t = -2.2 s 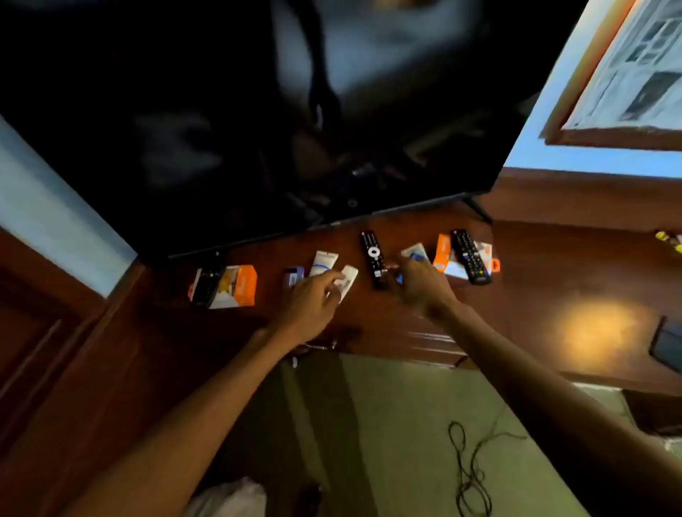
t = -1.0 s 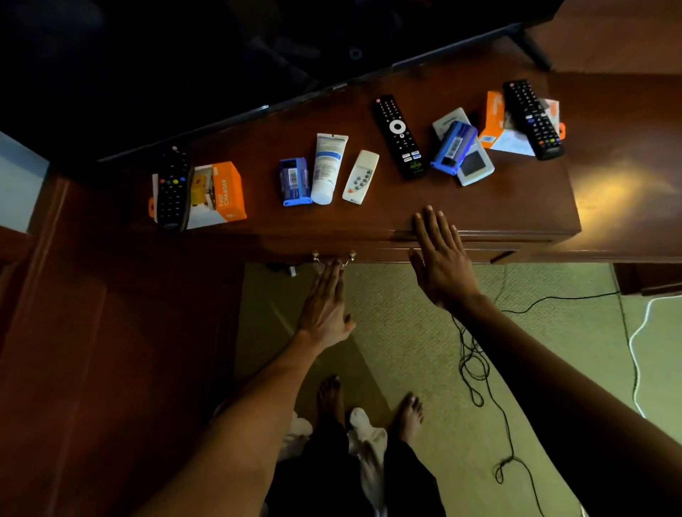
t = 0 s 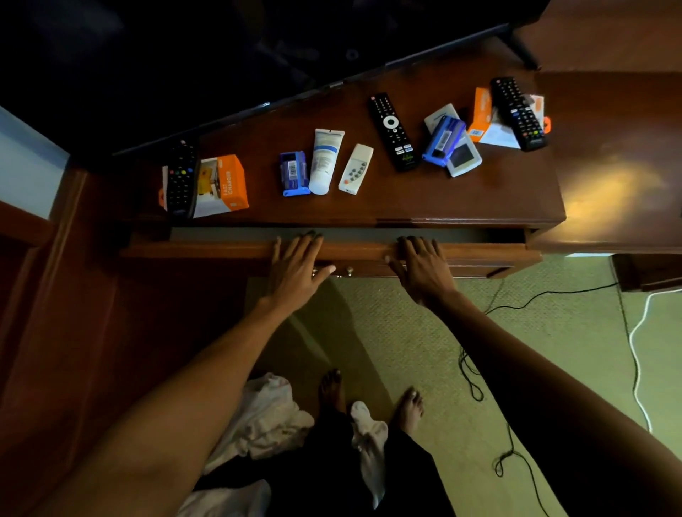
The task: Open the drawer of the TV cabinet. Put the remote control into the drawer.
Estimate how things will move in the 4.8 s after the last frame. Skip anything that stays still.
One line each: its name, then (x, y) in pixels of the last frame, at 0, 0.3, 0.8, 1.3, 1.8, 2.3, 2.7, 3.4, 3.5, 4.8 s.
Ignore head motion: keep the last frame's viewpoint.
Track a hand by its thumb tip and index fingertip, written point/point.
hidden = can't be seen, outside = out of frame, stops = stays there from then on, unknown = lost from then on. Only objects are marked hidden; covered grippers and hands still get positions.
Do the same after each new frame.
wooden cabinet drawer: (334, 245) (333, 251) (333, 268) (332, 281) (338, 291) stops
rounded black remote: (182, 177) (182, 177) (182, 177) (182, 177) (182, 177) (182, 177) (203, 164) (327, 111) (324, 109) (218, 277)
black remote with white ring: (393, 131) (393, 131) (393, 131) (393, 131) (393, 131) (393, 131) (393, 131) (389, 125) (390, 120) (276, 280)
left hand: (333, 265)/(317, 238) (329, 278)/(318, 249) (340, 339)/(320, 298) (339, 379)/(318, 331) (314, 340)/(312, 318) (207, 190)/(188, 167) (210, 175)/(190, 156) (336, 123)/(310, 75) (333, 124)/(306, 74) (218, 289)/(204, 255)
right hand: (389, 257)/(401, 242) (402, 279)/(404, 253) (408, 341)/(411, 305) (408, 372)/(413, 336) (391, 320)/(398, 317) (320, 205)/(326, 206) (322, 167)/(324, 172) (381, 129)/(390, 100) (380, 124)/(389, 93) (270, 286)/(277, 256)

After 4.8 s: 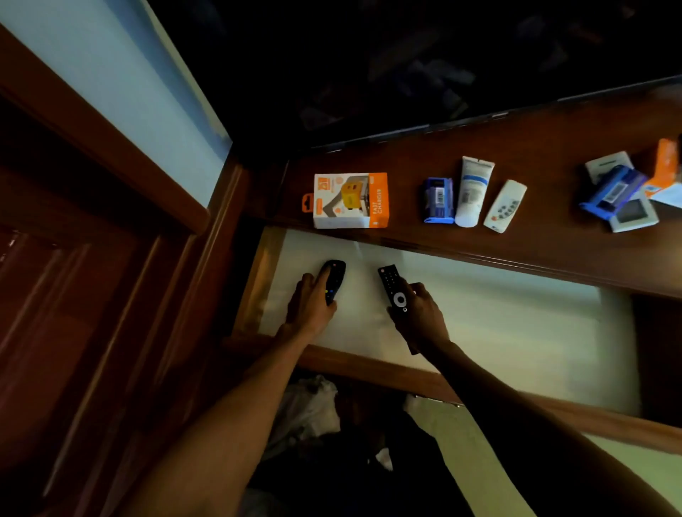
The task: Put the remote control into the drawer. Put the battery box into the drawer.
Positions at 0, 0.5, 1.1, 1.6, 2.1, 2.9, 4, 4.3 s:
rounded black remote: (329, 286) (296, 291) (281, 287) (279, 289) (282, 282) stops
black remote with white ring: (401, 306) (342, 307) (312, 300) (301, 298) (306, 284) stops
blue battery box: (438, 200) (438, 200) (438, 200) (438, 200) (438, 200) (448, 197) (507, 180) (425, 230)
blue battery box: (614, 192) (614, 192) (614, 192) (614, 192) (614, 192) (614, 192) (568, 185) (495, 222)
left hand: (335, 301)/(326, 264) (307, 304)/(299, 269) (270, 297)/(276, 274) (269, 304)/(272, 303) (316, 279)/(320, 265) (461, 204)/(441, 166) (507, 181)/(504, 144) (422, 232)/(419, 193)
right hand: (391, 310)/(400, 280) (334, 309)/(346, 281) (316, 302)/(323, 280) (305, 310)/(315, 279) (332, 301)/(340, 291) (534, 205)/(543, 199) (568, 212)/(605, 154) (490, 256)/(519, 195)

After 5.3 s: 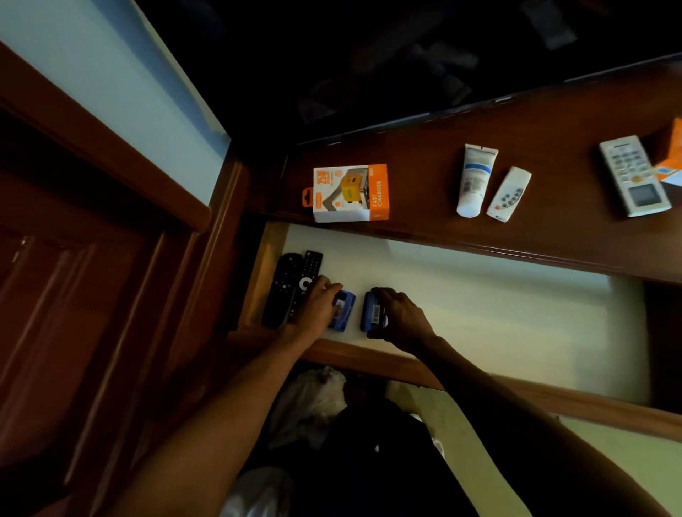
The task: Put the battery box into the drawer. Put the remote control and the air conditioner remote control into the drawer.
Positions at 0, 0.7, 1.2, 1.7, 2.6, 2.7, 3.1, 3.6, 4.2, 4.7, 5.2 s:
blue battery box: (341, 310) (323, 318) (320, 318) stops
blue battery box: (374, 312) (344, 319) stops
white air conditioner remote: (634, 176) (634, 176) (634, 176) (634, 176) (652, 171) (650, 171) (645, 160) (607, 137) (446, 282) (384, 310) (366, 311)
long black remote with colored buttons: outside outside outside outside outside outside outside outside (524, 267) (433, 309) (406, 309)
left hand: (336, 300)/(339, 296) (317, 312)/(326, 292) (318, 309)/(325, 289) (448, 266)/(459, 256) (678, 167)/(615, 129) outside/(616, 136) (657, 194)/(614, 149) (584, 152)/(576, 125) (451, 257)/(459, 245) (388, 289)/(393, 280) (368, 286)/(370, 278)
right hand: (368, 336)/(375, 289) (345, 334)/(352, 300) (340, 329)/(349, 301) (488, 273)/(492, 267) outside outside outside outside (515, 278)/(530, 235) (424, 314)/(436, 284) (397, 306)/(417, 289)

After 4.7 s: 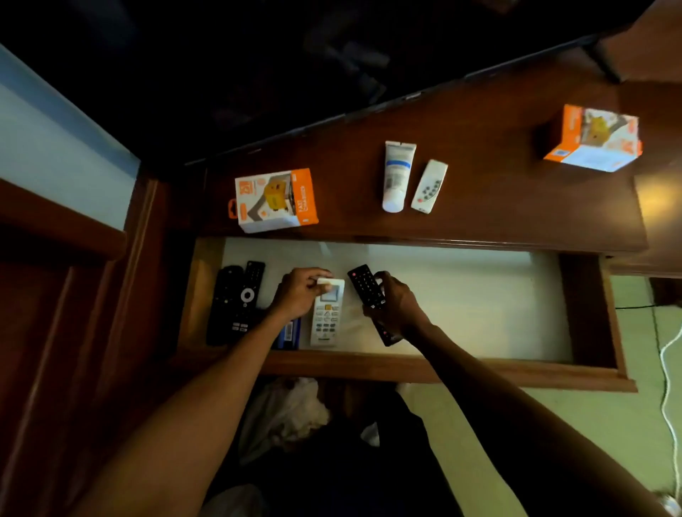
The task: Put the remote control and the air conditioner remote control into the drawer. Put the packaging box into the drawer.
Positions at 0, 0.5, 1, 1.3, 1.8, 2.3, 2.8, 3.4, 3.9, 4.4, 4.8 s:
white air conditioner remote: (327, 311) (312, 315) (314, 315) stops
long black remote with colored buttons: (374, 304) (350, 306) (338, 310) (338, 312) (341, 318) stops
orange and white charger box: (274, 200) (274, 200) (274, 200) (274, 200) (274, 200) (276, 201) (333, 191) (538, 147) (528, 142) (513, 169) (450, 250)
orange and white charger box: (594, 138) (594, 138) (594, 138) (594, 138) (594, 138) (594, 138) (594, 138) (608, 132) (589, 142) (582, 159) (524, 243)
left hand: (329, 290)/(333, 281) (310, 289)/(313, 280) (311, 291)/(314, 280) (311, 290)/(312, 278) (254, 228)/(252, 225) (255, 206)/(241, 206) (302, 186)/(288, 176) (527, 119)/(504, 112) (517, 113)/(498, 108) (505, 136)/(492, 125) (443, 217)/(442, 202)
right hand: (365, 310)/(375, 279) (340, 306)/(358, 286) (337, 316)/(348, 293) (339, 320)/(347, 298) (335, 238)/(338, 243) (311, 219)/(321, 209) (410, 176)/(408, 181) (640, 116)/(676, 145) (611, 142)/(626, 142) (613, 168)/(637, 130) (553, 251)/(575, 201)

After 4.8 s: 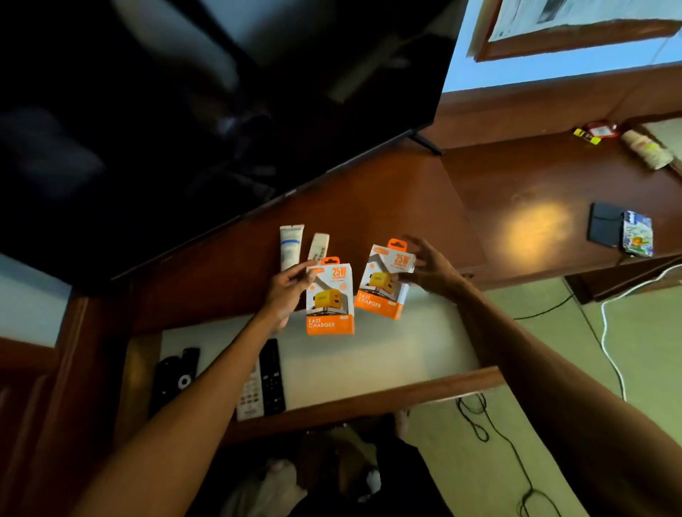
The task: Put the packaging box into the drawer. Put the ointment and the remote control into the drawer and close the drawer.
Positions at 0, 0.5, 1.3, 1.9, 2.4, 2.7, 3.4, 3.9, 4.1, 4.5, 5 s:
orange and white charger box: (329, 298) (302, 364) (299, 375) stops
orange and white charger box: (386, 280) (349, 355) (335, 367) stops
white ointment tube with blue stripe: (290, 247) (290, 247) (290, 247) (290, 247) (291, 246) (277, 249) (347, 260) (385, 334) (383, 345) (377, 354) (369, 355)
small white remote: (318, 249) (318, 249) (318, 249) (318, 249) (316, 252) (317, 254) (402, 265) (420, 317) (414, 328) (403, 337) (390, 357)
left hand: (315, 275)/(316, 264) (286, 343)/(290, 335) (285, 355)/(284, 343) (287, 317)/(287, 309) (296, 263)/(278, 257) (266, 262)/(254, 252) (327, 243)/(324, 233) (378, 319)/(380, 311) (374, 325)/(376, 318) (367, 331)/(368, 326) (370, 339)/(366, 326)
right hand: (400, 282)/(407, 243) (361, 351)/(351, 322) (342, 359)/(335, 339) (326, 323)/(326, 318) (330, 255)/(311, 238) (328, 261)/(303, 249) (390, 273)/(399, 253) (411, 324)/(413, 302) (405, 334)/(408, 314) (394, 344)/(399, 323) (392, 360)/(388, 337)

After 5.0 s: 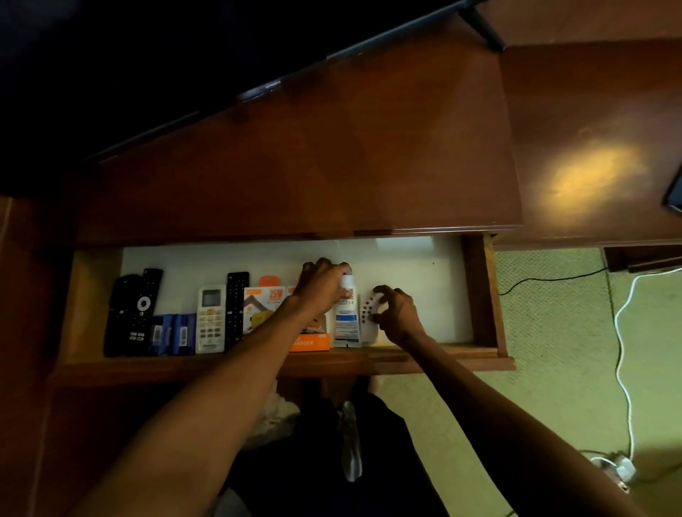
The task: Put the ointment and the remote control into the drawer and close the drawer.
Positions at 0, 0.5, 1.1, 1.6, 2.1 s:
wooden cabinet drawer: (288, 302) (288, 302) (282, 304) (276, 301) (278, 270)
white ointment tube with blue stripe: (346, 310) (341, 316) (324, 316) stops
small white remote: (371, 314) (366, 321) (350, 319) hidden hidden
left hand: (350, 293)/(348, 277) (340, 290)/(339, 263) (234, 399)/(245, 339) (227, 385)/(242, 319) (233, 314)/(216, 231)
right hand: (372, 318)/(374, 292) (364, 320)/(372, 294) (335, 387)/(331, 338) (325, 377)/(323, 336) (322, 307)/(324, 232)

